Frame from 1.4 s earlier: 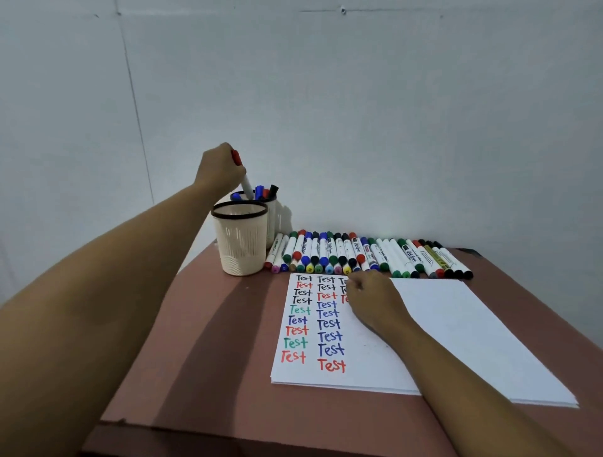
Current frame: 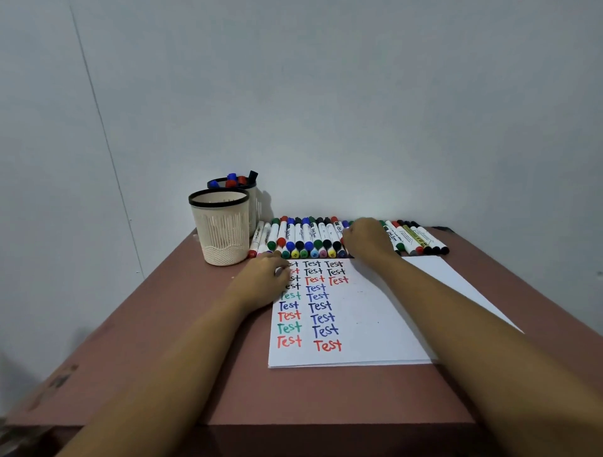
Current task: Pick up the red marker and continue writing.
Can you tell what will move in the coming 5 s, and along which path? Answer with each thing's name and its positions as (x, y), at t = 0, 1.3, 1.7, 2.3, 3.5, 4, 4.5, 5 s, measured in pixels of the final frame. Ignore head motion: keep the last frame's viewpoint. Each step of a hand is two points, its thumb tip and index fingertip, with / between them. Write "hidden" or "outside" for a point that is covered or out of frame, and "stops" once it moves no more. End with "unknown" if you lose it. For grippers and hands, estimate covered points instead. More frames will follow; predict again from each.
red marker: (339, 231) (332, 251) (337, 244) (334, 245) (361, 247) stops
red marker cap: hidden hidden hidden (301, 262) (280, 247) stops
left hand: (290, 262)/(291, 257) (316, 262)/(312, 233) (321, 257)/(315, 252) (328, 253)/(325, 242) (289, 250)/(276, 237) (292, 254)/(281, 248) stops
right hand: (353, 232)/(354, 244) (352, 239)/(347, 250) (328, 234)/(328, 251) (331, 233)/(331, 250) (334, 263)/(342, 265) stops

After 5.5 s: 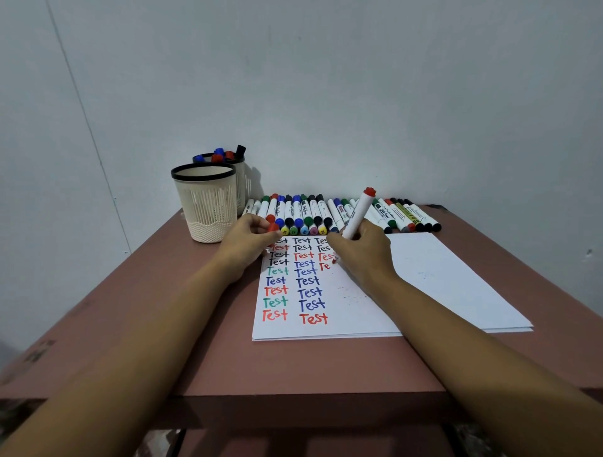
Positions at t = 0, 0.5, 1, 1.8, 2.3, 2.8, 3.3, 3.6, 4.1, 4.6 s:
red marker: (354, 221) (355, 223) (358, 222) (375, 212) (354, 212) (340, 217) (340, 212) (343, 212) (304, 198) (225, 134)
red marker cap: (273, 227) (273, 227) (274, 227) (289, 230) (302, 234) (303, 237) (311, 231) (314, 229) (278, 209) (205, 124)
left hand: (282, 232)/(272, 226) (282, 232)/(272, 226) (282, 233)/(272, 227) (294, 231)/(296, 220) (307, 235)/(310, 223) (309, 238)/(311, 226) (317, 234)/(307, 237) (316, 231)/(307, 234) (289, 206)/(285, 196) (209, 123)/(205, 119)
right hand: (330, 231)/(337, 235) (329, 232)/(336, 237) (333, 228)/(342, 237) (353, 215)/(350, 220) (330, 213)/(326, 216) (317, 219)/(315, 225) (318, 212)/(320, 225) (319, 209)/(322, 221) (357, 199)/(339, 213) (323, 242)/(323, 249)

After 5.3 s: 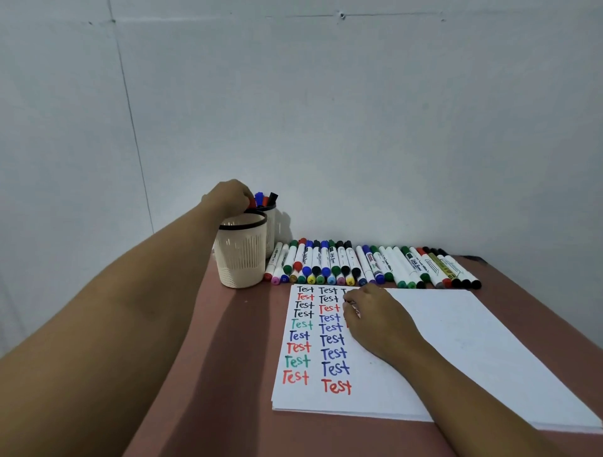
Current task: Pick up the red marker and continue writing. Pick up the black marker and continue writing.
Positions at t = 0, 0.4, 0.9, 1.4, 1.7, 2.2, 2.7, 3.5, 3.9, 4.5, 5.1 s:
black marker: (352, 259) (352, 259) (352, 259) (351, 256) (358, 252) (357, 274) (369, 274) (362, 275) (361, 276) (391, 272) (380, 283)
black marker cap: (356, 272) (356, 272) (356, 272) hidden hidden hidden hidden (326, 290) (324, 291) (311, 282) (300, 275)
left hand: (242, 198)/(252, 200) (273, 187)/(280, 178) (307, 292)/(307, 287) (307, 292)/(309, 285) (309, 289)/(308, 279) (322, 290)/(328, 260) (347, 292)/(336, 282) (354, 290)/(354, 289) (354, 289)/(332, 308) (300, 266)/(316, 274) (310, 285)/(299, 272)
right hand: (346, 292)/(342, 280) (347, 293)/(342, 283) (346, 289)/(352, 300) (360, 261)/(364, 261) (372, 261)/(370, 267) (388, 263)/(380, 283) (346, 268)/(346, 290) (350, 267)/(349, 288) (349, 267)/(345, 292) (382, 259)/(379, 264) (351, 299)/(361, 301)

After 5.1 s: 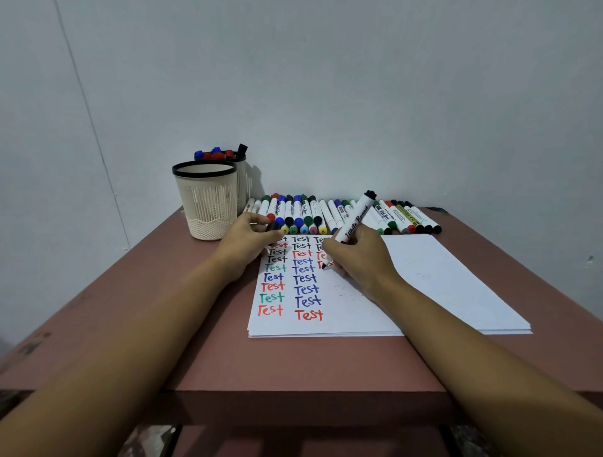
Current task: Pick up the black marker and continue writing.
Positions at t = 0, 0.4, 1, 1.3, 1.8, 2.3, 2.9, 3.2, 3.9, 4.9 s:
black marker: (351, 226) (346, 227) (346, 228) (349, 228) (352, 227) (354, 227) (360, 226) (361, 225) (370, 210) (344, 225)
black marker cap: (273, 226) (274, 227) (275, 228) (275, 228) (276, 228) (276, 228) (276, 228) (277, 228) (296, 231) (301, 238)
left hand: (283, 233)/(272, 222) (283, 235)/(272, 226) (283, 234)/(274, 225) (283, 234)/(274, 224) (284, 234)/(274, 225) (284, 235)/(275, 225) (285, 235)/(276, 226) (286, 235)/(277, 225) (311, 238)/(299, 227) (314, 244)/(313, 227)
right hand: (322, 243)/(332, 244) (320, 246)/(329, 244) (322, 247)/(334, 250) (324, 244)/(334, 248) (329, 241)/(340, 246) (330, 242)/(337, 246) (336, 237)/(346, 245) (335, 237)/(346, 246) (345, 211)/(343, 213) (320, 225)/(321, 234)

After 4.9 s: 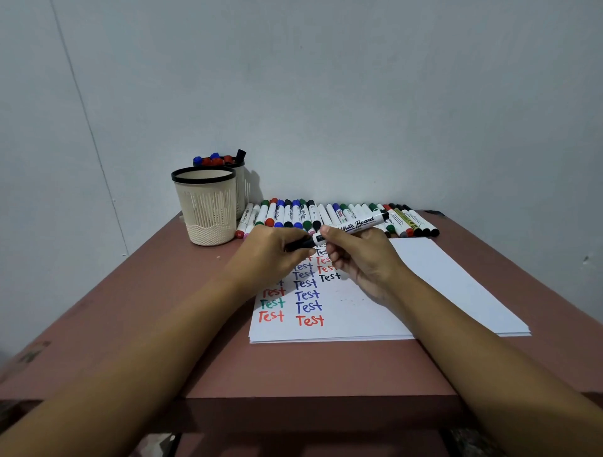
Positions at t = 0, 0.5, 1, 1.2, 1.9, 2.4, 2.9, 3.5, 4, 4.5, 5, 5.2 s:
black marker: (343, 230) (344, 228) (292, 196) (259, 171) (215, 138) (218, 148) (222, 158) stops
black marker cap: (301, 243) (304, 241) (261, 200) (233, 167) (211, 124) (216, 141) (222, 158) stops
black marker: (314, 214) (314, 214) (314, 214) (314, 214) (314, 214) (314, 214) (314, 214) (314, 214) (321, 204) (318, 236) (327, 229) (325, 228)
black marker cap: hidden hidden (317, 224) (317, 224) (317, 224) (317, 224) (317, 224) (313, 212) (311, 202) hidden hidden hidden
left hand: (313, 248)/(312, 231) (315, 246)/(312, 241) (276, 198)/(277, 195) (247, 164)/(247, 165) (209, 129)/(207, 123) (231, 139)/(233, 134) (272, 242)/(269, 244) (273, 244)/(272, 239) (273, 241)/(270, 228) (300, 245)/(302, 212) (307, 243)/(302, 233) (307, 243)/(303, 236)
right hand: (319, 230)/(321, 238) (320, 224)/(323, 237) (351, 209)/(347, 211) (322, 254)/(326, 236) (319, 251)/(319, 232) (318, 251)/(317, 232) (319, 256)/(319, 248) (318, 218)/(324, 212) (340, 207)/(337, 199) (348, 222)/(341, 228) (320, 217)/(317, 235) (319, 216)/(315, 231)

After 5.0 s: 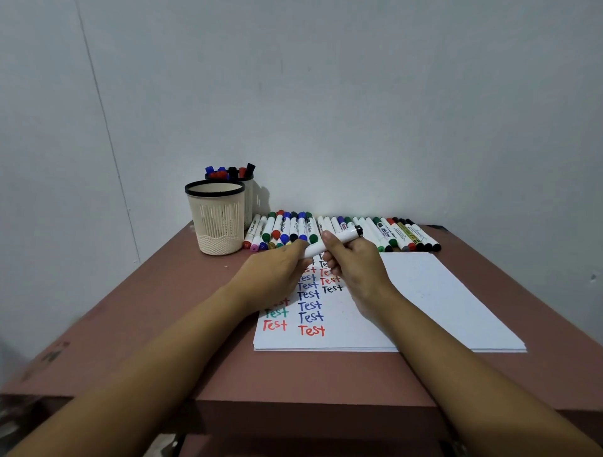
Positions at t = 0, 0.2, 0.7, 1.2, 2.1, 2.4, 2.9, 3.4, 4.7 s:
black marker: (330, 242) (328, 241) (324, 240) (359, 241) (351, 255) (352, 254) (357, 254) (361, 252) (364, 251)
black marker cap: hidden hidden (287, 258) (280, 254) (270, 248) (270, 247) (270, 248) (270, 248) (260, 249)
left hand: (310, 256)/(306, 246) (310, 256)/(307, 249) (315, 256)/(313, 251) (256, 235)/(275, 244) (278, 251)/(270, 243) (278, 250)/(270, 243) (279, 251)/(270, 244) (278, 251)/(270, 244) (281, 252)/(277, 244)
right hand: (323, 231)/(320, 248) (323, 230)/(318, 245) (324, 227)/(321, 243) (346, 235)/(349, 234) (325, 268)/(336, 275) (328, 268)/(334, 273) (333, 265)/(343, 271) (336, 261)/(343, 267) (341, 258)/(350, 267)

